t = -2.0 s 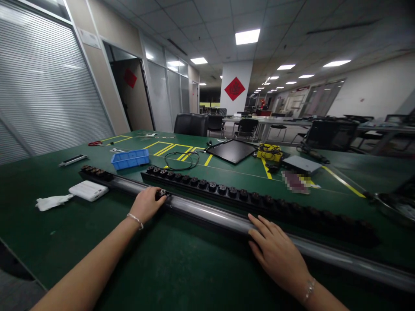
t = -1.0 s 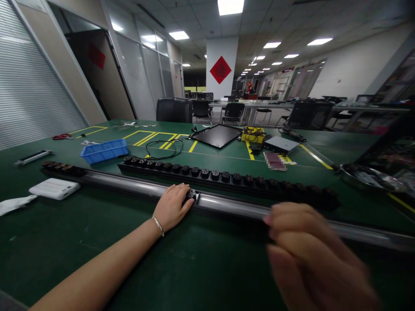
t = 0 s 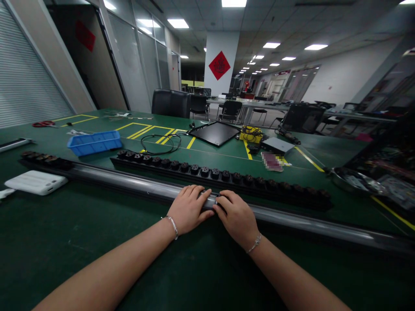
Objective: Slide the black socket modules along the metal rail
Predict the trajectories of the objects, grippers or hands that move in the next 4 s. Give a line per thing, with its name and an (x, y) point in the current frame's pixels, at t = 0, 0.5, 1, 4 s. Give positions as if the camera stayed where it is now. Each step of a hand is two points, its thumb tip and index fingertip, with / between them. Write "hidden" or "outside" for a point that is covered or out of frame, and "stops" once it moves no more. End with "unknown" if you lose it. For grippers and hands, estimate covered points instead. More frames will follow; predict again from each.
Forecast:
black socket module: (218, 200) (239, 207) (273, 208) hidden
right hand: (217, 205)/(216, 204) (242, 206)/(238, 206) (278, 212)/(273, 214) (315, 181)/(309, 182)

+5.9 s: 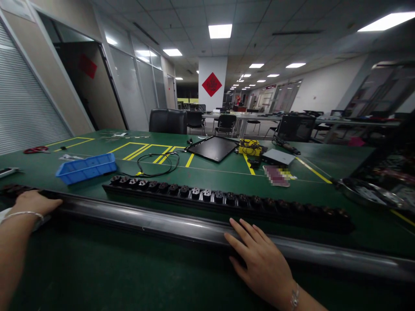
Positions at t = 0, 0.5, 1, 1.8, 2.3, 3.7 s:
black socket module: (49, 196) (66, 200) (83, 204) (142, 217) (216, 241) (323, 248)
right hand: (234, 253)/(225, 236) (235, 253)/(236, 252) (277, 264)/(276, 261) (247, 256)/(237, 233) (248, 255)/(239, 228) (315, 247)/(312, 238)

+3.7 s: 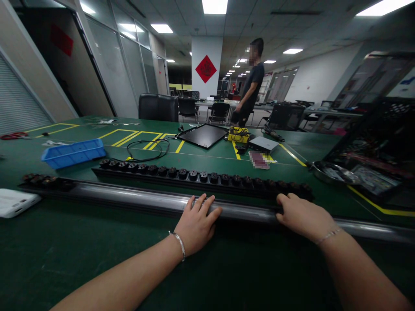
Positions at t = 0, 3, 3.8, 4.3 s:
left hand: (215, 224)/(222, 209) (215, 225)/(221, 209) (98, 175)/(74, 164) (91, 171)/(62, 176)

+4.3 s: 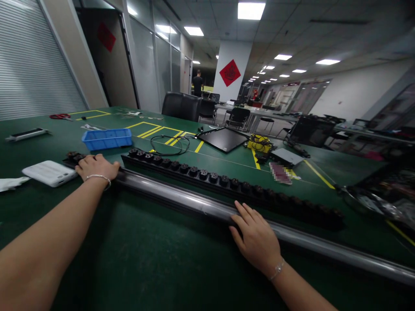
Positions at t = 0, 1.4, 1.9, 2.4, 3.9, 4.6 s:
black socket module: hidden (132, 178) (140, 180) hidden (246, 215) hidden
left hand: (122, 158)/(98, 158) (120, 170)/(121, 164) (130, 181)/(131, 169) unknown
right hand: (233, 226)/(232, 218) (231, 227)/(234, 223) (230, 227)/(234, 223) (231, 227)/(234, 223) (236, 225)/(232, 212) (274, 226)/(271, 225)

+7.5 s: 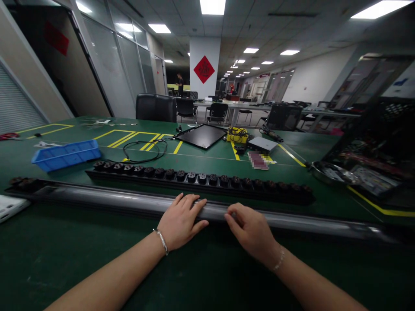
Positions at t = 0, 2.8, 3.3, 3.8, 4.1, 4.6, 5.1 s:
black socket module: (29, 184) (47, 185) (60, 189) (75, 194) (81, 194) (115, 201) (164, 212)
left hand: (207, 222)/(207, 202) (69, 185)/(46, 185) unknown

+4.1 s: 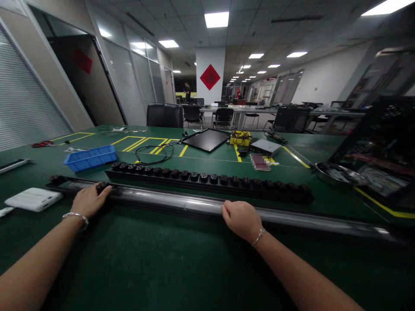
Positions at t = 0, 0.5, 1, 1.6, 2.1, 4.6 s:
black socket module: (104, 187) (136, 192) (174, 200) (208, 205) (222, 205) hidden
left hand: (110, 187)/(101, 188) (135, 196)/(133, 187) (171, 212)/(170, 195) (209, 225)/(205, 199) (206, 225)/(202, 211) (205, 225)/(200, 213)
right hand: (225, 206)/(229, 213) (225, 206)/(230, 213) (225, 206)/(230, 213) (215, 213)/(209, 199) (221, 210)/(221, 207) unknown

